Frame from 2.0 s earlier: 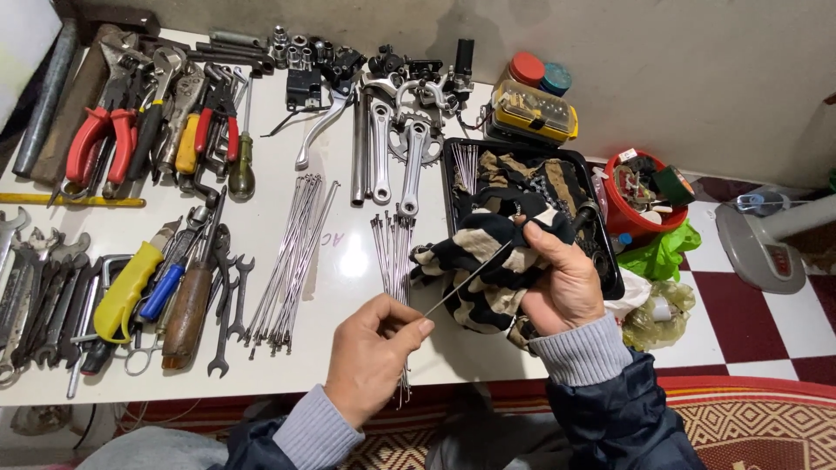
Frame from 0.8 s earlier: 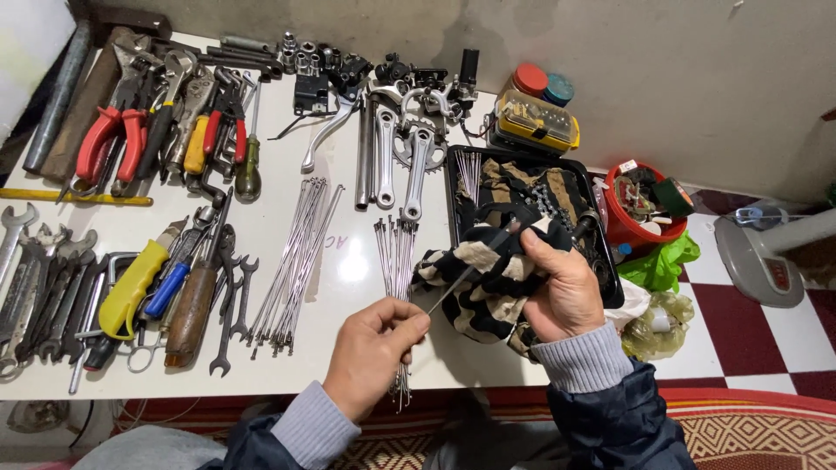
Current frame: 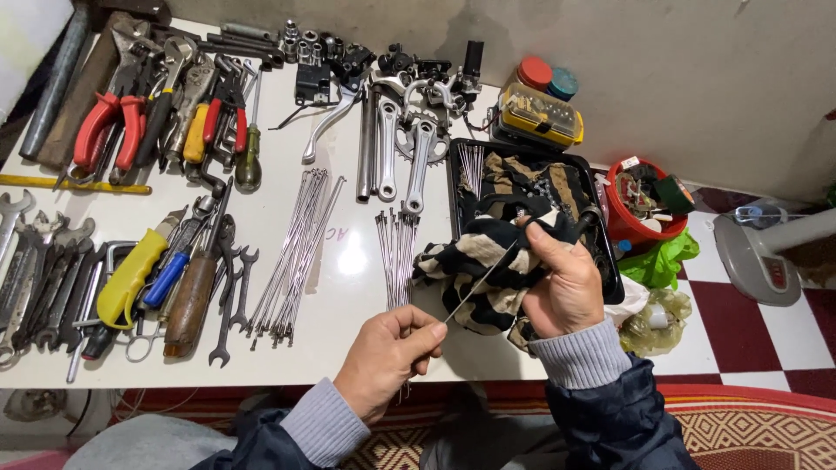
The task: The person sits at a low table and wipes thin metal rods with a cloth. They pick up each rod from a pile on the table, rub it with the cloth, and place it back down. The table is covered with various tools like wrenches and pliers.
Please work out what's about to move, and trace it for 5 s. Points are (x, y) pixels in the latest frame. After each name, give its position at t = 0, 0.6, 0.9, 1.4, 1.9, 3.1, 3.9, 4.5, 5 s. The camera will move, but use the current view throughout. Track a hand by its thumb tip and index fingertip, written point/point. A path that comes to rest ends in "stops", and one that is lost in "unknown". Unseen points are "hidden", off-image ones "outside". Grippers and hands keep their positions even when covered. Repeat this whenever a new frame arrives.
black and beige striped cloth: (496, 269) (487, 272) (493, 273) (460, 288) (494, 274) (467, 281) (456, 278) (453, 269) (474, 289)
thin metal spoke: (465, 300) (462, 292) (468, 309) (448, 281) (465, 304) (457, 281) (441, 298) (435, 309) (430, 318)
left hand: (444, 328)/(440, 338) (442, 323)/(436, 330) (448, 337)/(444, 348) (429, 311)/(421, 321) (448, 333)/(434, 340) (441, 308)/(427, 315) (451, 304)/(451, 314) (463, 299)/(461, 344) (445, 317)/(453, 327)
right hand: (530, 227)/(519, 218) (517, 237)/(510, 223) (523, 231)/(511, 219) (460, 273)/(465, 269) (525, 234)/(526, 212) (481, 256)/(479, 240) (457, 274)/(459, 251) (454, 308)/(448, 282) (490, 261)/(491, 257)

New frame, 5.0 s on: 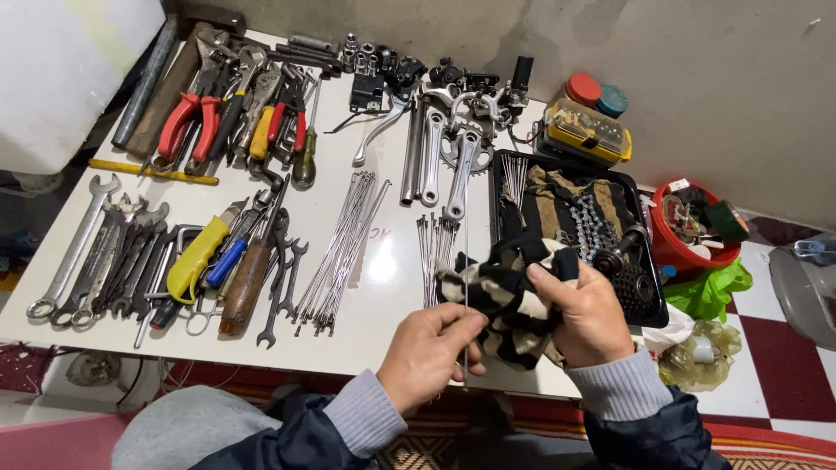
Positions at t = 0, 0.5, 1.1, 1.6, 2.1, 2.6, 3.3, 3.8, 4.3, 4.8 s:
black and beige striped cloth: (512, 295) (506, 303) (501, 306) (515, 306) (522, 307) (516, 290) (538, 294) (531, 295) (559, 286) (535, 300)
thin metal spoke: (466, 320) (515, 286) (509, 249) (514, 254) (506, 252) (542, 243) (554, 280) (551, 278) (539, 310) (550, 279)
left hand: (483, 320)/(489, 331) (496, 339)/(500, 359) (484, 302)/(496, 306) (495, 296)/(503, 295) (488, 288)/(499, 292) (510, 297)/(516, 309) (517, 318)/(525, 325) (511, 321)/(509, 327) (507, 339)/(501, 343) (513, 318)/(507, 324)
right hand: (530, 268)/(531, 265) (509, 283)/(505, 276) (519, 279)/(508, 268) (519, 278)/(568, 258) (535, 303)/(542, 294) (524, 295)/(539, 293) (567, 262)/(572, 263) (550, 271)/(557, 280) (631, 245)/(633, 237) (538, 280)/(539, 283)

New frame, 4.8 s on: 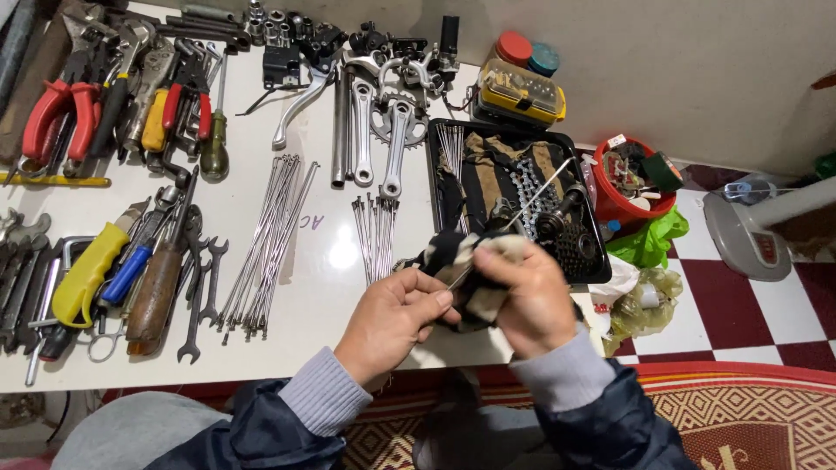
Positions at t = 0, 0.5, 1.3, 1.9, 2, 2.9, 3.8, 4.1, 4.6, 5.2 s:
black and beige striped cloth: (473, 274) (502, 252) (500, 256) (496, 257) (497, 257) (489, 273) (486, 264) (437, 293) (432, 293) (457, 282)
thin metal spoke: (486, 251) (481, 283) (464, 269) (453, 280) (445, 278) (471, 266) (425, 277) (431, 271) (425, 269) (271, 229)
left hand: (452, 295)/(447, 302) (457, 310)/(461, 317) (425, 318)/(424, 317) (402, 319)/(403, 325) (402, 312)/(400, 315) (374, 301)/(379, 312) (397, 312)/(401, 313) (403, 311)/(402, 309) (397, 307)/(398, 303) (287, 260)/(289, 259)
right hand: (473, 252)/(475, 256) (555, 211)/(570, 208) (552, 211)/(564, 207) (544, 219)/(568, 208) (541, 223)/(563, 211) (545, 249)/(558, 226) (531, 218)/(548, 220) (441, 268)/(441, 249) (441, 271)/(438, 252) (476, 248)/(483, 230)

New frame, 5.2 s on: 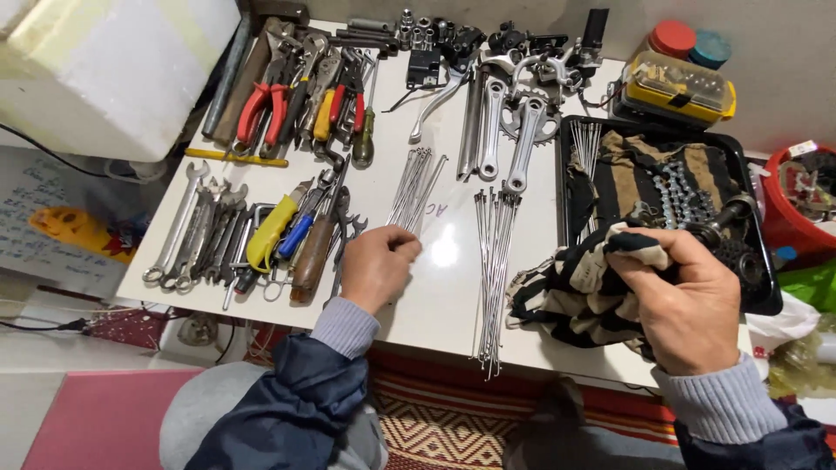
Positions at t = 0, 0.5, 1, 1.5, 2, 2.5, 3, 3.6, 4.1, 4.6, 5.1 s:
black and beige striped cloth: (585, 287) (596, 288) (608, 283) (605, 288) (607, 288) (606, 291) (603, 289) (576, 293) (645, 268) (583, 290) (641, 269)
thin metal spoke: hidden hidden hidden hidden hidden (485, 283) (487, 294) (599, 246) (596, 289) (612, 235) (587, 288)
left hand: (418, 244)/(418, 244) (397, 241)/(388, 238) (513, 313)/(485, 321) (495, 310)/(479, 317) (486, 307)/(479, 305) (474, 303)/(468, 308) (491, 305)/(489, 307) (561, 286)/(568, 283) (571, 300)/(578, 315) (566, 283)/(563, 288) (567, 310)/(561, 316)
right hand: (613, 254)/(623, 236) (631, 252)/(640, 236) (651, 246)/(660, 232) (650, 251)/(657, 236) (643, 256)/(649, 237) (636, 259)/(642, 242) (636, 256)/(636, 243) (576, 275)/(573, 268) (704, 215)/(700, 209) (566, 275)/(569, 270) (712, 214)/(709, 209)

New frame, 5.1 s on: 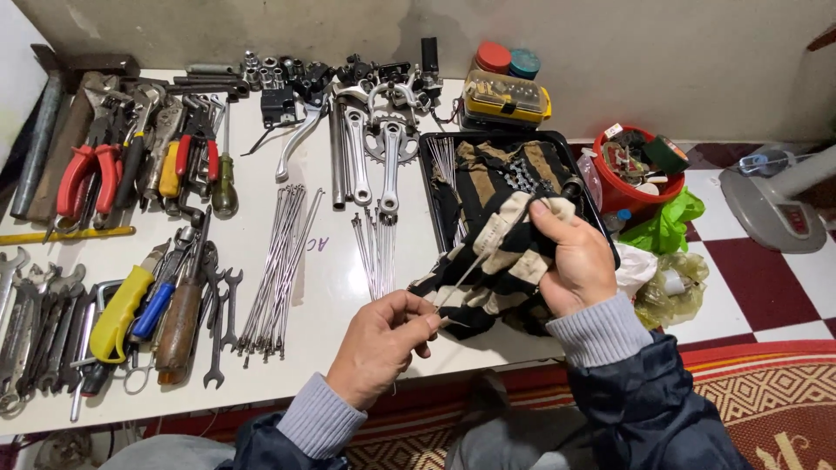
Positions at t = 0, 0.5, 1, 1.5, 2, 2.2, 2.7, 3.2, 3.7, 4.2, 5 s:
black and beige striped cloth: (491, 264) (491, 258) (489, 261) (481, 262) (478, 269) (462, 280) (479, 268) (475, 278) (454, 286) stops
thin metal spoke: (451, 292) (460, 297) (451, 291) (456, 302) (443, 290) (448, 290) (460, 304) (452, 291) (443, 287) (454, 260) (454, 268)
left hand: (438, 318)/(435, 325) (442, 325)/(439, 330) (432, 315)/(428, 321) (447, 327)/(448, 331) (433, 319)/(429, 316) (441, 318)/(440, 319) (449, 332)/(447, 338) (440, 323)/(437, 326) (438, 319)/(433, 320) (438, 313)/(434, 313) (434, 319)/(437, 322)
right hand: (529, 206)/(528, 202) (535, 199)/(524, 192) (530, 205)/(521, 197) (522, 210)/(509, 200) (507, 217)/(492, 207) (467, 248)/(457, 243) (513, 220)/(529, 206) (490, 239)/(504, 216) (458, 260)/(474, 234) (447, 274)/(459, 250) (451, 275)/(462, 246)

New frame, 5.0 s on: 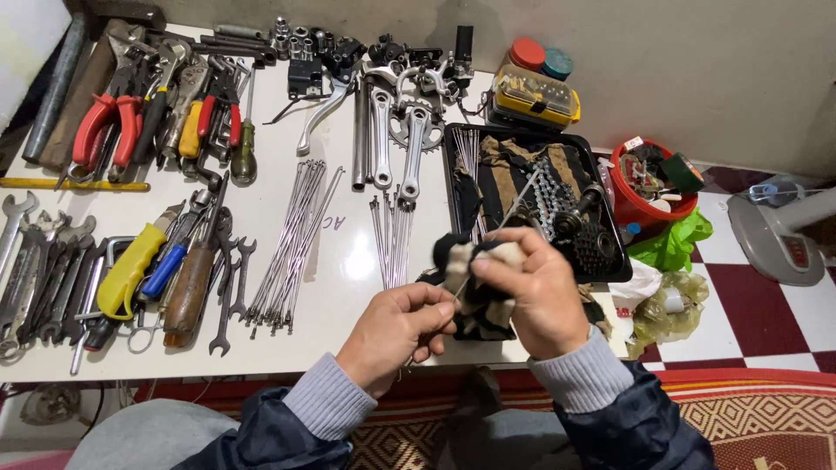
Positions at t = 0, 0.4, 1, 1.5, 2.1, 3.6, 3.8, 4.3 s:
black and beige striped cloth: (473, 282) (511, 259) (511, 261) (507, 260) (491, 270) (473, 283) (493, 267) (473, 283)
thin metal spoke: (478, 260) (472, 280) (482, 300) (472, 298) (473, 300) (468, 289) (475, 311) (470, 293)
left hand: (454, 309)/(456, 312) (442, 312)/(453, 322) (457, 334)/(459, 339) (451, 334)/(442, 334) (459, 331)/(463, 335) (463, 331)/(441, 329) (469, 343)/(458, 341) (465, 333)/(447, 336)
right hand: (476, 267)/(488, 239) (579, 207)/(588, 214) (567, 211)/(596, 203) (558, 213)/(589, 203) (517, 237)/(539, 215) (488, 258)/(509, 233) (530, 232)/(551, 209) (491, 256)/(510, 231)

